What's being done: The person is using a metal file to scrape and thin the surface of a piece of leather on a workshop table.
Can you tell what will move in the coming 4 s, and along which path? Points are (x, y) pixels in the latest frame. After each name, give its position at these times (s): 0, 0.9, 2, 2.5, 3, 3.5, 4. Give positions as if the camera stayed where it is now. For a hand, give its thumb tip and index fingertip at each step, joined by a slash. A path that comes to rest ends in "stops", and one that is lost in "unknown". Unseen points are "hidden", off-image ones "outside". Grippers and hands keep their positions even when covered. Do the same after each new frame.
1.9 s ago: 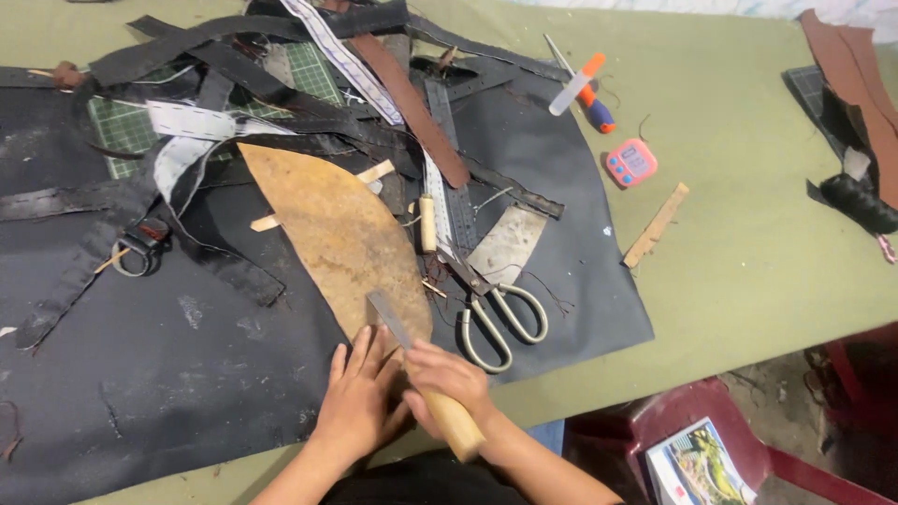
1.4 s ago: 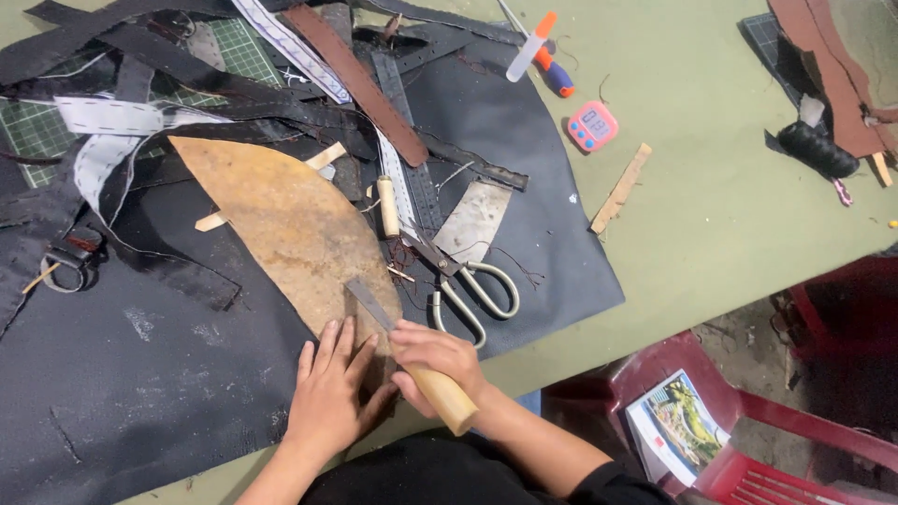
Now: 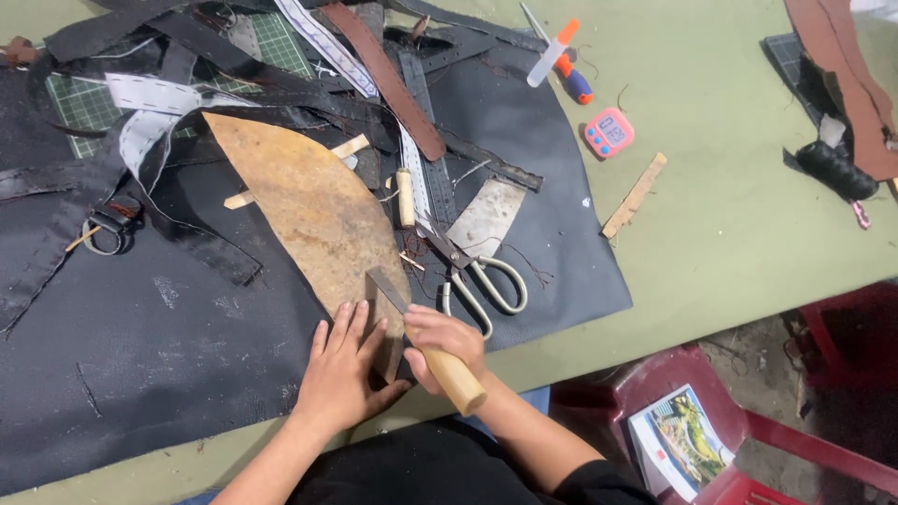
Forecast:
metal file with wooden handle: (427, 344) (400, 307) (413, 350) (374, 370) (373, 368) (383, 376) (389, 379)
left hand: (408, 383)/(385, 318) (404, 391)/(381, 321) (397, 378)/(386, 355) (389, 386)/(381, 364) stops
right hand: (407, 350)/(411, 338) (383, 318)/(385, 307) (409, 394)/(416, 381) (361, 428)/(376, 422) (372, 427)/(383, 417) (386, 436)/(394, 422) (385, 443)/(393, 423)

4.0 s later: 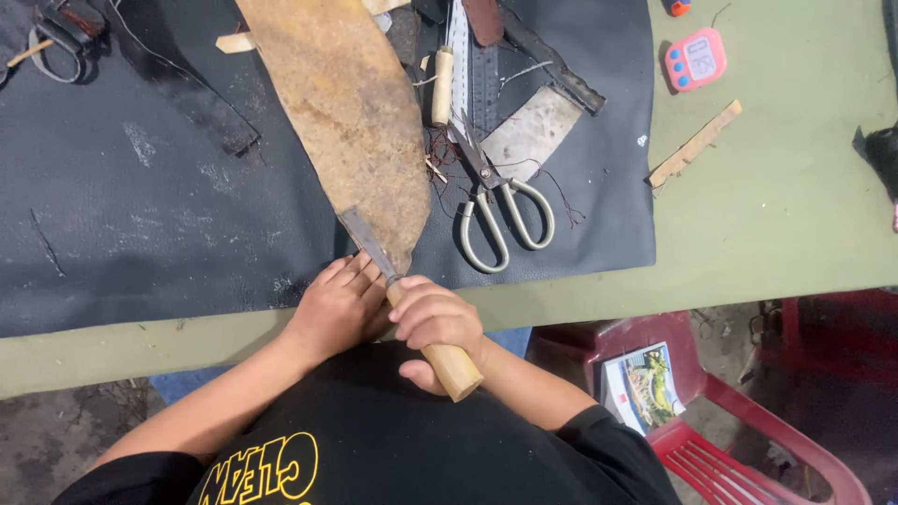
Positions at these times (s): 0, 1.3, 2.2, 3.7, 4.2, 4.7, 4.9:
metal file with wooden handle: (408, 303) (397, 288) (383, 263) (459, 209) (429, 267) (436, 273) (447, 272)
tan leaf-shaped leather piece: (348, 101) (349, 95) (341, 95) (349, 112) (341, 120) stops
left hand: (395, 301)/(383, 281) (394, 300)/(385, 280) (392, 299)/(386, 277) (415, 318)/(406, 292) unknown
right hand: (397, 370)/(405, 350) (383, 360)/(391, 329) (365, 331)/(374, 308) (480, 213)/(499, 166) (396, 319)/(411, 271) (418, 327)/(423, 290) (409, 324)/(423, 296)

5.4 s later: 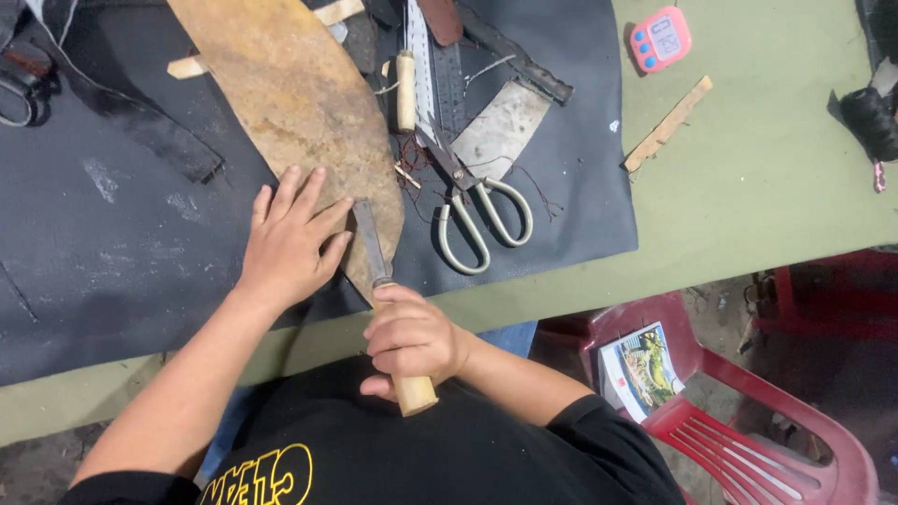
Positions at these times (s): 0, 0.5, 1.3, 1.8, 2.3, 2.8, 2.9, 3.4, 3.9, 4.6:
metal file with wooden handle: (391, 307) (402, 324) (401, 266) (418, 317) (482, 303) (578, 291) (556, 274) (408, 294) (367, 336) (362, 320)
tan leaf-shaped leather piece: (299, 104) (300, 113) (267, 125) (291, 132) (298, 141) (204, 197) (215, 249) (227, 273) (300, 258) (317, 244)
left hand: (349, 235)/(347, 206) (356, 256)/(340, 194) (363, 263)/(339, 197) (281, 126)/(234, 67) (266, 94)/outside (67, 166)/(48, 178) (84, 234)/(76, 254) (243, 321)/(237, 318) (364, 362)/(359, 346) (356, 341)/(341, 321)
right hand: (358, 390)/(375, 372) (371, 378)/(386, 368) (382, 320)/(393, 297) (411, 380)/(414, 346) (502, 354)/(481, 312) (673, 323)/(611, 289) (658, 309)/(603, 281) (451, 335)/(437, 284) (357, 387)/(364, 351) (349, 379)/(358, 346)

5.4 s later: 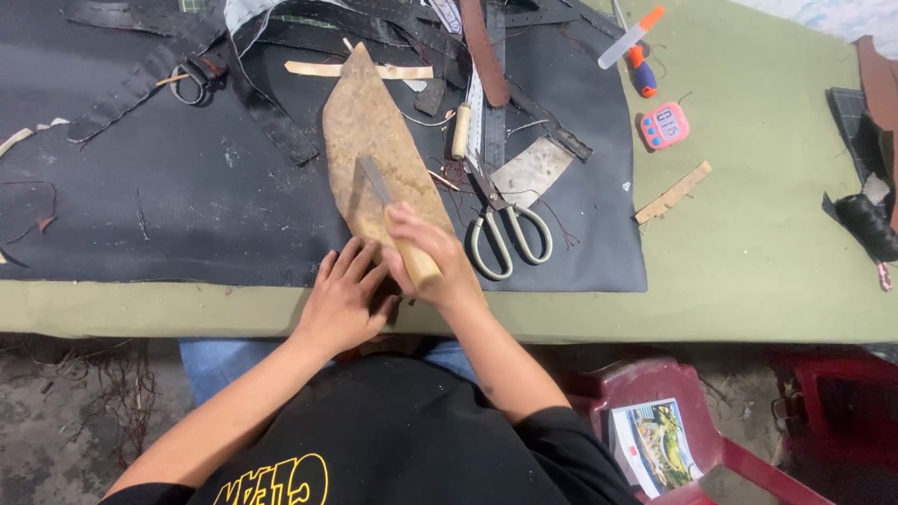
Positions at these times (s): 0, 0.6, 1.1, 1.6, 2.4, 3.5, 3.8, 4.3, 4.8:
metal file with wooden handle: (398, 224) (412, 258) (414, 249) (418, 232) (379, 201) (383, 200) (382, 175) (372, 147) (393, 153)
tan leaf-shaped leather piece: (386, 178) (386, 166) (387, 156) (381, 141) (365, 133) (366, 128) (362, 122) (366, 116) (373, 116)
left hand: (394, 300)/(388, 266) (391, 301)/(387, 263) (396, 291)/(384, 262) (398, 270)/(389, 244) (395, 277)/(391, 245) (396, 278)/(390, 248) (399, 270)/(393, 240) stops
right hand: (383, 252)/(385, 234) (400, 295)/(400, 271) (399, 289)/(401, 263) (414, 267)/(416, 249) (374, 237)/(377, 221) (374, 237)/(378, 223) (372, 204)/(373, 189) (359, 176)/(360, 159) (378, 186)/(379, 169)

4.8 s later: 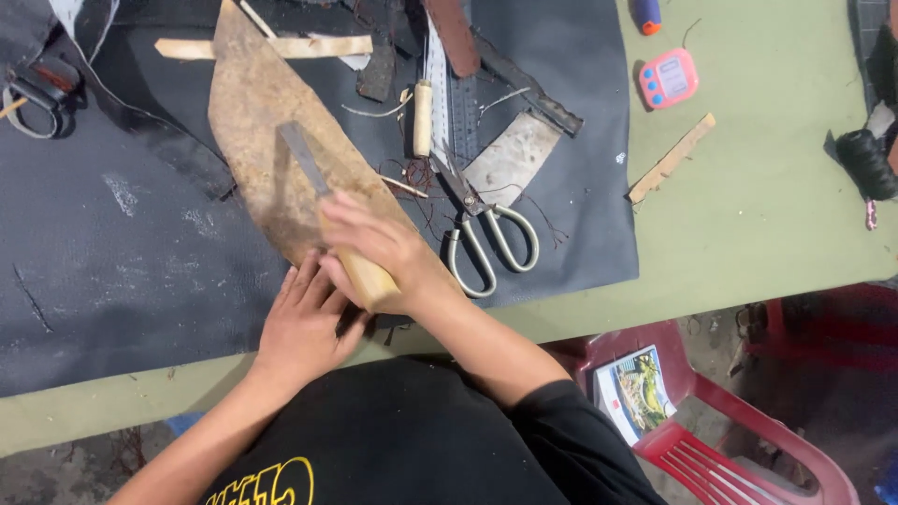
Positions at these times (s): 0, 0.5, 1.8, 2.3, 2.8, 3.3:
metal file with wooden handle: (335, 215) (388, 276) (380, 265) (366, 264) (333, 201) (351, 213)
tan leaf-shaped leather piece: (299, 163) (310, 167) (315, 180) (304, 186) (312, 193) (298, 168)
right hand: (323, 264)/(320, 241) (376, 320)/(377, 298) (364, 310)/(369, 285) (357, 302)/(356, 281) (330, 239)/(329, 223) (334, 261)/(334, 237)

